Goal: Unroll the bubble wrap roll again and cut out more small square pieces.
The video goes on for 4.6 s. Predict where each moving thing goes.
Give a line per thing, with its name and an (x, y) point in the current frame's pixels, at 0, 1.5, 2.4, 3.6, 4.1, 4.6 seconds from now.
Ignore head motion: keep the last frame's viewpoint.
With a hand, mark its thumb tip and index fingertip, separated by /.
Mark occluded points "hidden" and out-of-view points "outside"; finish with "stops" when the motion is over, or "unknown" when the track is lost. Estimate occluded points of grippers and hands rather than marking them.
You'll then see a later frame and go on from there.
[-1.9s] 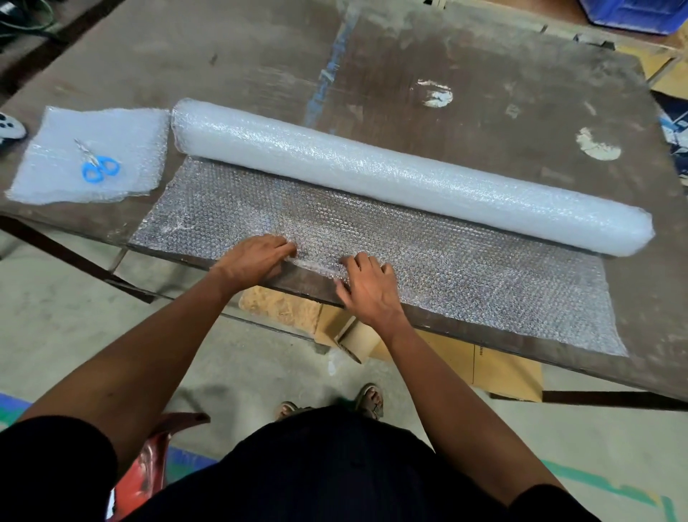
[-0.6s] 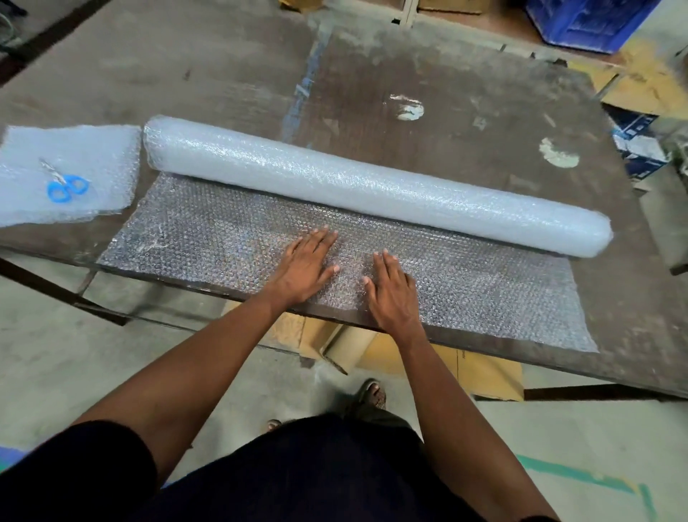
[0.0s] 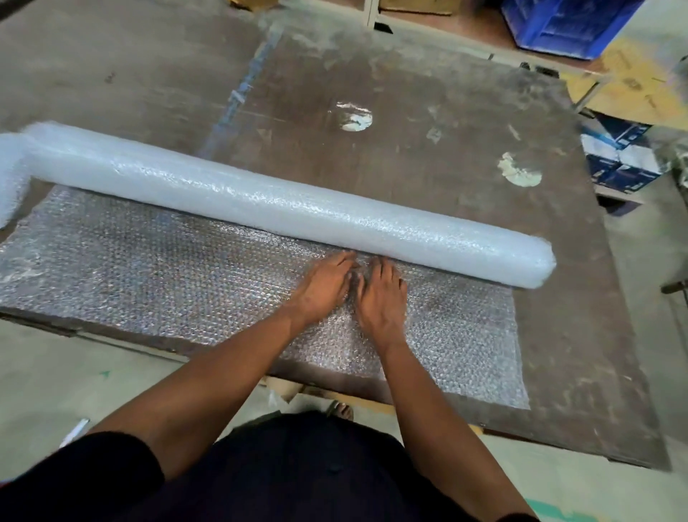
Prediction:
bubble wrap roll: (296, 211) (318, 181) (295, 168) (333, 149) (321, 139) (316, 140)
left hand: (349, 277)/(360, 261) (415, 242)/(393, 221) (343, 209)/(328, 198) (207, 176)/(191, 123) (206, 139)/(191, 111) (249, 151)/(239, 137)
right hand: (364, 275)/(377, 261) (432, 249)/(437, 230) (357, 216)/(357, 199) (203, 178)/(215, 143) (225, 156)/(250, 144) (303, 168)/(326, 161)

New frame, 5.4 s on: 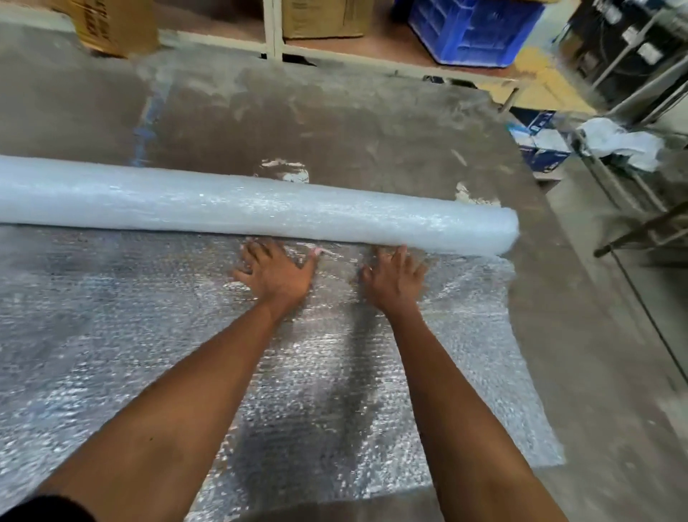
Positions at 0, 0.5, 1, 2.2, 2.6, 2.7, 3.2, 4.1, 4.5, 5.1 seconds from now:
bubble wrap roll: (247, 208) (262, 203) (265, 203) (277, 191) stops
left hand: (319, 250)/(265, 241) (377, 260)/(366, 235) (410, 291)/(389, 258) (247, 437)/(238, 390) (125, 462)/(113, 410) (121, 474)/(106, 420) outside/(37, 480) outside outside outside
right hand: (373, 268)/(386, 255) (406, 259)/(425, 240) (425, 293)/(437, 266) (262, 425)/(274, 379) (206, 460)/(225, 409) (185, 460)/(211, 407) (87, 514)/(121, 448) outside outside outside

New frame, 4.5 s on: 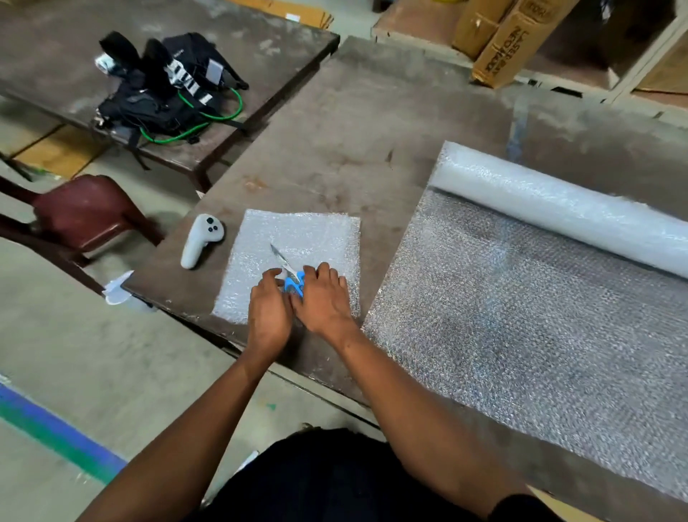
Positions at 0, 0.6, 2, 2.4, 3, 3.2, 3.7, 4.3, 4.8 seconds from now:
blue-handled scissors: (290, 273) (298, 275) (362, 303) (359, 305) (346, 287) (347, 285) (353, 279) (374, 272) (530, 337)
small bubble wrap square: (292, 262) (292, 262) (291, 266) (293, 267) (320, 258) (319, 254) (285, 253) (323, 234) (439, 298)
left hand: (281, 297)/(279, 275) (276, 293)/(278, 278) (337, 290)/(331, 289) (343, 304)/(343, 297) (341, 263)/(322, 263) (324, 265)/(324, 265) (277, 235)/(274, 246) (335, 248)/(360, 238) (423, 272)/(410, 288)
right hand: (293, 291)/(308, 276) (284, 300)/(314, 270) (342, 300)/(344, 298) (345, 287)/(344, 296) (324, 293)/(326, 292) (323, 286)/(328, 285) (339, 270)/(337, 258) (352, 249)/(346, 248) (518, 320)/(507, 309)

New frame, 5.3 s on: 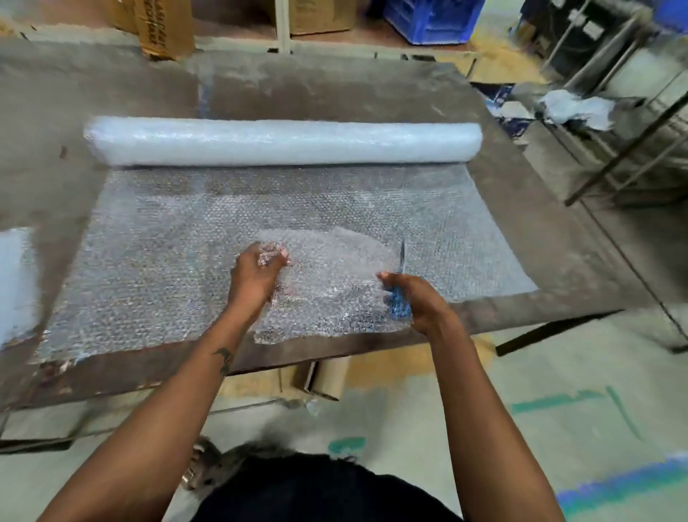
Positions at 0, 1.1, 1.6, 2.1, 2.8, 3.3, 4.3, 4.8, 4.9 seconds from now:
blue-handled scissors: (400, 288) (524, 251) (523, 256) (526, 261) (510, 253) (515, 249) (514, 233) (508, 217) (507, 210)
small bubble wrap square: (326, 283) (467, 256) (473, 254) (476, 254) (481, 255) (484, 257) (472, 257) (482, 253) (484, 251)
left hand: (288, 252)/(284, 255) (432, 237)/(417, 227) (456, 249)/(420, 242) (448, 277)/(430, 257) (482, 267)/(456, 248) (499, 265)/(486, 235) (488, 229)/(488, 229) (483, 216)/(487, 217) (486, 209)/(487, 212)
right hand: (387, 281)/(381, 282) (505, 255)/(517, 261) (512, 269)/(531, 271) (521, 271)/(523, 275) (514, 260)/(500, 241) (517, 254)/(508, 242) (518, 235)/(504, 222) (515, 217)/(514, 215) (515, 214)/(520, 214)

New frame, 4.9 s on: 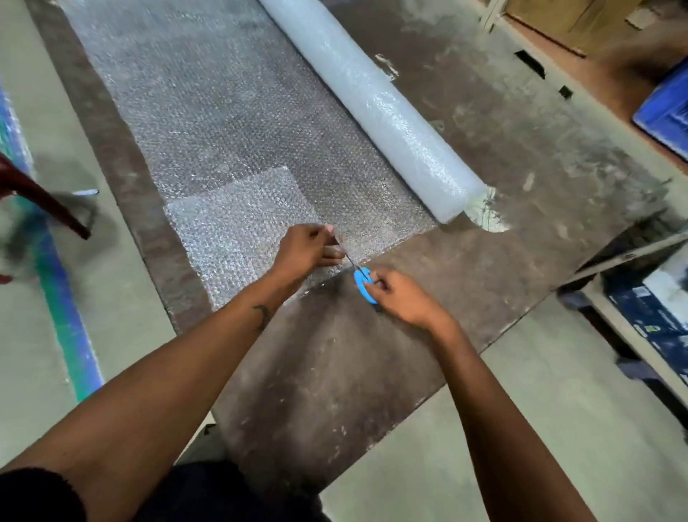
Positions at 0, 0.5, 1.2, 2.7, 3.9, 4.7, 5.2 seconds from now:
blue-handled scissors: (360, 273) (387, 291) (378, 288) (363, 276) (344, 248) (335, 232) (330, 223)
small bubble wrap square: (249, 235) (257, 246) stops
left hand: (329, 230)/(334, 240) (348, 271)/(340, 266) (345, 266)/(336, 265) (343, 265)/(338, 260) (341, 265)/(334, 262) stops
right hand: (363, 288)/(371, 299) (387, 283)/(391, 314) (381, 283)/(382, 316) (361, 272)/(364, 295) (343, 241)/(345, 269) (331, 229)/(344, 258) (327, 218)/(340, 247)

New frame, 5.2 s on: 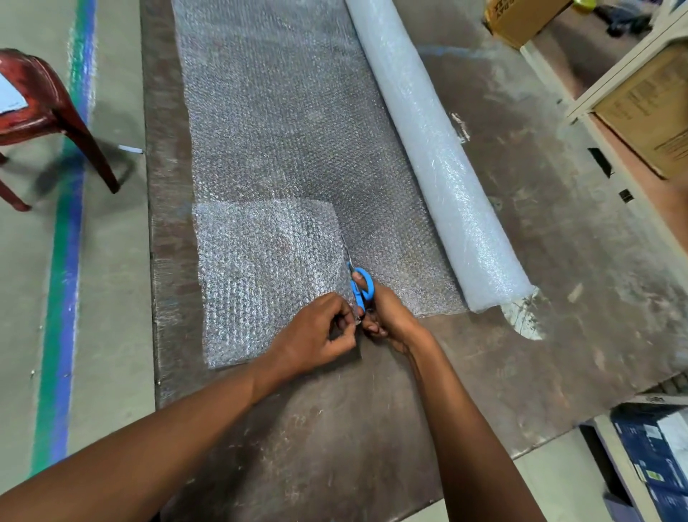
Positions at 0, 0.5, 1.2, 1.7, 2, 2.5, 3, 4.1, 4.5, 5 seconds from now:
blue-handled scissors: (356, 278) (349, 267) (348, 261) (344, 250) (343, 244) (339, 231) (338, 222) (329, 200) (323, 187) (322, 172)
left hand: (349, 329)/(346, 322) (353, 324)/(348, 318) (331, 251)/(312, 208) (331, 255)/(306, 206) (331, 256)/(305, 205) (331, 256)/(305, 205) (331, 258)/(308, 207) (305, 218)/(316, 187) stops
right hand: (354, 272)/(358, 307) (344, 261)/(344, 294) (350, 258)/(341, 284) (347, 247)/(338, 274) (344, 240)/(334, 269) (339, 228)/(333, 255) (340, 220)/(332, 248) (330, 197)/(321, 222) (322, 181)/(318, 210) (322, 166)/(317, 196)

